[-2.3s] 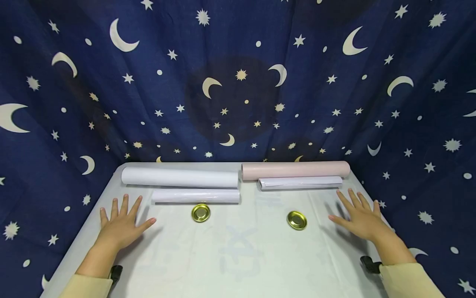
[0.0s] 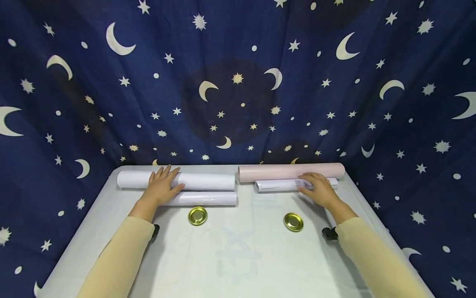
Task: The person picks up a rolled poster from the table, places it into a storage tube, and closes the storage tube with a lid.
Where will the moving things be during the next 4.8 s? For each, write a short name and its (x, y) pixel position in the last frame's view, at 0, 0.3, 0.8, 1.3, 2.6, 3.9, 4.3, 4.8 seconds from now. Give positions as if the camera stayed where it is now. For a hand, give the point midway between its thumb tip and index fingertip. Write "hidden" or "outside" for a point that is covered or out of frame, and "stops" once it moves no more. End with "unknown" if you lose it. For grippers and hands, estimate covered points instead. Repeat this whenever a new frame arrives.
white storage tube: (177, 180) (177, 180) (177, 181) (178, 182) (178, 184) (164, 191) (164, 192) (166, 197)
rolled white poster: (297, 185) (297, 185) (297, 186) (297, 189) (299, 192) (296, 189) (290, 190) (285, 194)
left hand: (188, 176) (190, 175) (192, 178) (195, 180) (194, 182) (181, 189) (182, 191) (183, 197)
right hand: (307, 183) (307, 183) (306, 187) (306, 190) (308, 192) (304, 190) (299, 191) (292, 194)

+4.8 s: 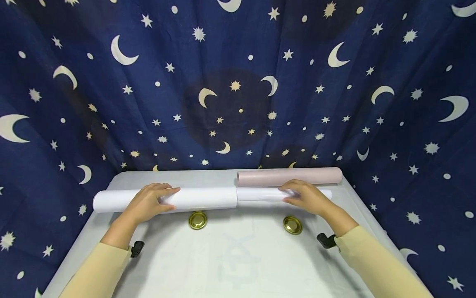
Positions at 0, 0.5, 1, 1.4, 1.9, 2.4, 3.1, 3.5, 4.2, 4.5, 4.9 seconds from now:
white storage tube: (167, 199) (169, 201) (172, 203) (175, 206) (175, 209) stops
rolled white poster: (283, 196) (273, 197) (265, 197) (262, 197) stops
left hand: (184, 200) (185, 203) (187, 203) (190, 206) (192, 208) unknown
right hand: (289, 196) (280, 198) (273, 197) (269, 198) (268, 199) (265, 200) (274, 194) (289, 193) (301, 193) stops

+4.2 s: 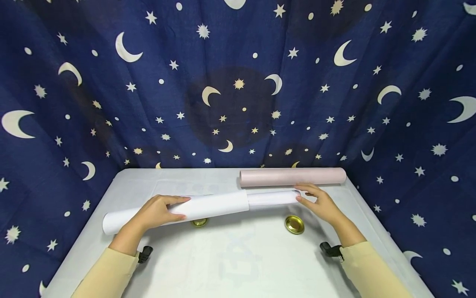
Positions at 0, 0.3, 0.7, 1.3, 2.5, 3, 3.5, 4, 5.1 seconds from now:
right hand: (304, 193) (304, 194) (303, 195) (298, 196) (282, 198) (275, 199) (270, 202) (266, 204) (284, 204)

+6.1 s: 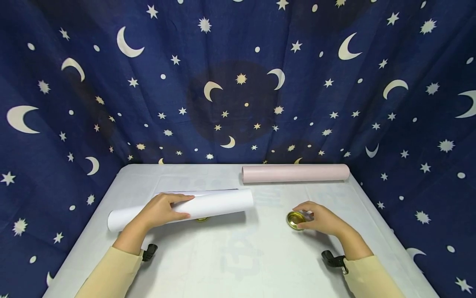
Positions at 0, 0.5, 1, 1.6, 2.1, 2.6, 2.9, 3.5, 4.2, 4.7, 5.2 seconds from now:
round gold lid: (296, 219) (297, 220) (296, 220) (299, 216) (295, 208) (285, 202) (279, 201) (267, 199) (257, 201) stops
right hand: (303, 219) (302, 221) (300, 222) (301, 217) (299, 209) (290, 203) (285, 201) (273, 200) (265, 201) stops

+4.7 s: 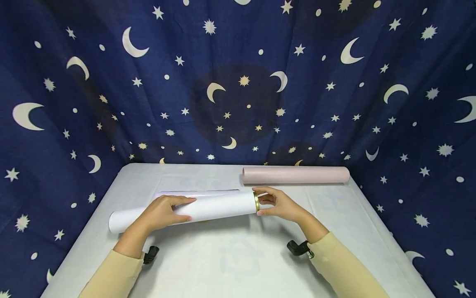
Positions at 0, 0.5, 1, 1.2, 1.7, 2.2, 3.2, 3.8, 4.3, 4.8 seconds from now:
white storage tube: (184, 210) (186, 211) (187, 211) (187, 211) (187, 212) (188, 211) (187, 213) (181, 207) (174, 195) (172, 184)
left hand: (201, 210) (201, 211) (201, 211) (201, 211) (202, 211) (203, 211) (204, 213) (198, 207) (192, 193) (190, 182)
right hand: (263, 203) (263, 202) (263, 201) (264, 201) (263, 201) (263, 202) (263, 205) (276, 200) (288, 189) (294, 180)

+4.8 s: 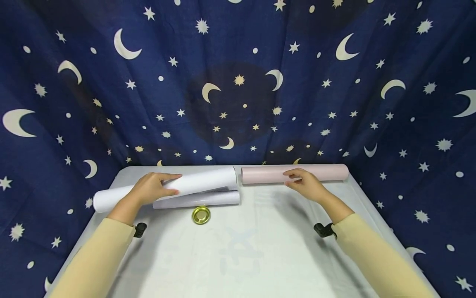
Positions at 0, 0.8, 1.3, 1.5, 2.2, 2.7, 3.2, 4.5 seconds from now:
pink storage tube: (295, 173) (295, 173) (295, 173) (295, 173) (295, 174) (296, 175) (298, 181) (300, 193)
left hand: (187, 184) (192, 180) (194, 181) (194, 182) (199, 181) (199, 190) (196, 196) (184, 204)
right hand: (292, 179) (292, 172) (292, 171) (292, 171) (291, 173) (291, 175) (291, 180) (292, 191)

